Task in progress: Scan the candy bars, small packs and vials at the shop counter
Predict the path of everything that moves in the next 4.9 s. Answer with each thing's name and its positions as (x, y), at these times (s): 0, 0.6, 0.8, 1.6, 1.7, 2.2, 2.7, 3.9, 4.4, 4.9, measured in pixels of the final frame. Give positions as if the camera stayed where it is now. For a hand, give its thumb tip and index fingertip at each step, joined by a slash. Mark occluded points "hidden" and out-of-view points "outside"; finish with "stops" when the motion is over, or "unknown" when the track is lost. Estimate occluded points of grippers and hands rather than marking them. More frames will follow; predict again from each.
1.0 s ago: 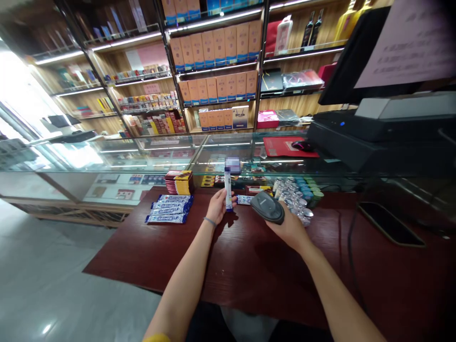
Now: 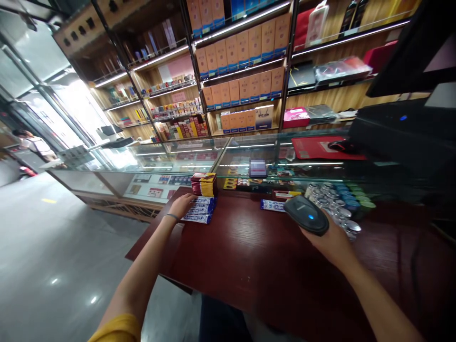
gray handheld barcode scanner: (306, 215) (309, 214) (310, 213) (326, 207) (327, 208) (328, 208) (314, 211) (296, 220) stops
blue and white candy bar: (275, 205) (275, 205) (275, 205) (275, 205) (275, 205) (290, 211) (251, 202) (221, 189) (198, 203) (198, 203)
left hand: (194, 203)/(198, 198) (195, 203)/(200, 198) (202, 199)/(206, 194) (283, 218)/(288, 206) (285, 218)/(291, 207) (286, 216)/(292, 215) (249, 198)/(251, 198) (224, 193)/(220, 184) (191, 210)/(196, 206) (189, 209)/(196, 204)
right hand: (300, 225)/(306, 212) (302, 225)/(308, 212) (303, 225)/(309, 211) (314, 219)/(322, 204) (315, 218)/(324, 203) (315, 219)/(324, 204) (306, 223)/(311, 205) (295, 233)/(296, 214) stops

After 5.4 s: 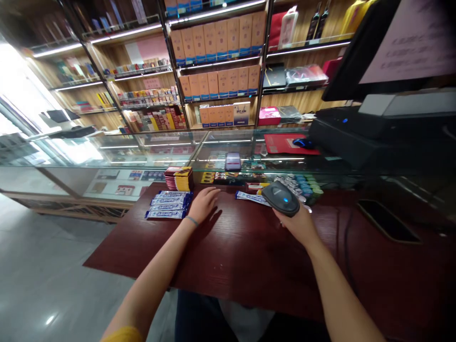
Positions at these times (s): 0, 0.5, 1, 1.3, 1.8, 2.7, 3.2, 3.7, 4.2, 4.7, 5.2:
gray handheld barcode scanner: (281, 198) (292, 194) (290, 195) (279, 198) (257, 213) (261, 210) (262, 209) (262, 209) (279, 199) (292, 195) (288, 196)
blue and white candy bar: (252, 198) (263, 199) (255, 197) (223, 193) (219, 195) (179, 191) (172, 202) (172, 202) hidden hidden hidden
blue and white candy bar: hidden hidden hidden (247, 197) (247, 197) (247, 197) (247, 197) (247, 197) (247, 197) (247, 197) (261, 204)
left hand: (217, 199)/(221, 192) (257, 203)/(261, 198) (247, 196)/(251, 192) (222, 194)/(226, 192) (218, 196)/(220, 195) (173, 198)/(174, 190) (164, 209)/(170, 204) (165, 208)/(170, 203) (221, 203)/(223, 193) (259, 207)/(260, 197) (250, 208)/(254, 205)
right hand: (273, 208)/(277, 193) (280, 202)/(284, 195) (279, 204)/(283, 195) (272, 209)/(277, 194) (259, 227)/(257, 209) (261, 223)/(260, 206) (261, 221)/(263, 205) (262, 220)/(264, 205) (273, 210)/(277, 195) (282, 205)/(284, 196) (280, 206)/(285, 203)

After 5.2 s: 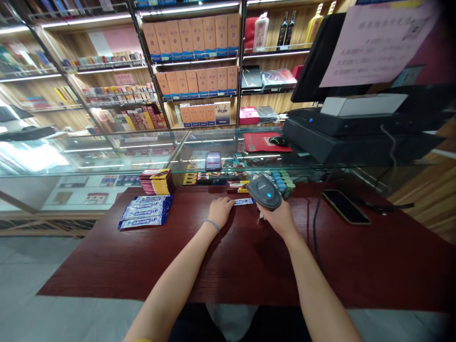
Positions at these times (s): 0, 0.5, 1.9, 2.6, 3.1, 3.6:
gray handheld barcode scanner: (264, 192) (265, 193) (246, 203) (247, 203) (249, 202) hidden
blue and white candy bar: (240, 201) (222, 188) (165, 181) (148, 207) (150, 205) hidden
left hand: (231, 206)/(235, 203) (218, 192)/(222, 190) (167, 191)/(164, 182) (133, 216)/(144, 207) (140, 215)/(149, 204) (216, 203)/(222, 193)
right hand: (257, 203)/(262, 199) (256, 203)/(261, 191) (244, 213)/(247, 203) (243, 214)/(248, 201) (245, 212)/(249, 199) unknown

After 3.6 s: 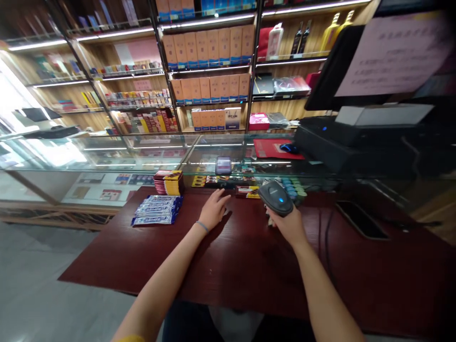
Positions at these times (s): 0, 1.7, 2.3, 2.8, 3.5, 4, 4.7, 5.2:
gray handheld barcode scanner: hidden hidden (242, 219) (246, 214) (250, 214) (251, 214) (273, 201) (291, 195)
small red and yellow pack: (249, 191) (207, 196) (199, 192) (189, 185) (167, 176) stops
left hand: (225, 207)/(232, 197) (199, 192)/(202, 194) (188, 194)/(193, 187) (187, 188)/(183, 186) (164, 181)/(175, 173) (175, 185)/(178, 175) (196, 188)/(200, 179) (255, 203)/(257, 192)

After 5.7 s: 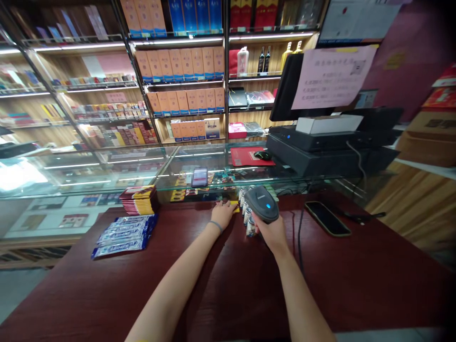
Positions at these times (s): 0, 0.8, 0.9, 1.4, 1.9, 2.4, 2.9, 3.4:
gray handheld barcode scanner: (262, 203) (236, 217) (234, 218) (216, 238) (220, 231) (225, 229) (231, 225) (230, 225)
small red and yellow pack: (230, 205) (186, 211) (178, 208) (169, 208) (170, 207) (137, 184) (136, 193) (135, 192)
left hand: (235, 211)/(237, 206) (176, 208)/(179, 210) (170, 209)/(173, 210) (162, 213)/(163, 206) (169, 209)/(164, 208) (131, 191)/(134, 185) (142, 201)/(146, 191) (145, 203)/(146, 189)

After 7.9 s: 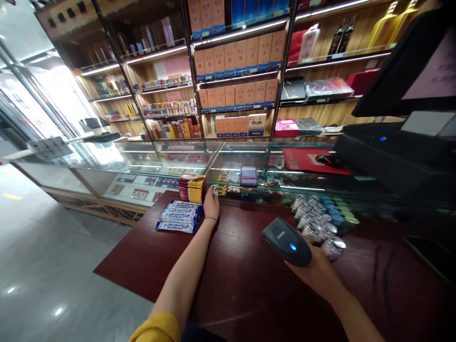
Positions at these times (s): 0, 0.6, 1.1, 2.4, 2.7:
gray handheld barcode scanner: (287, 242) (302, 234) (426, 238) (443, 243) hidden
small silver-capped vial: (333, 248) (333, 248) (333, 248) (294, 224) (244, 208)
left hand: (216, 195)/(214, 185) (222, 201)/(216, 188) (276, 222)/(271, 205) (298, 231)/(289, 211) (243, 208)/(239, 197)
right hand: (286, 254)/(282, 238) (293, 243)/(294, 229) (384, 239)/(392, 260) (396, 240)/(403, 260) unknown

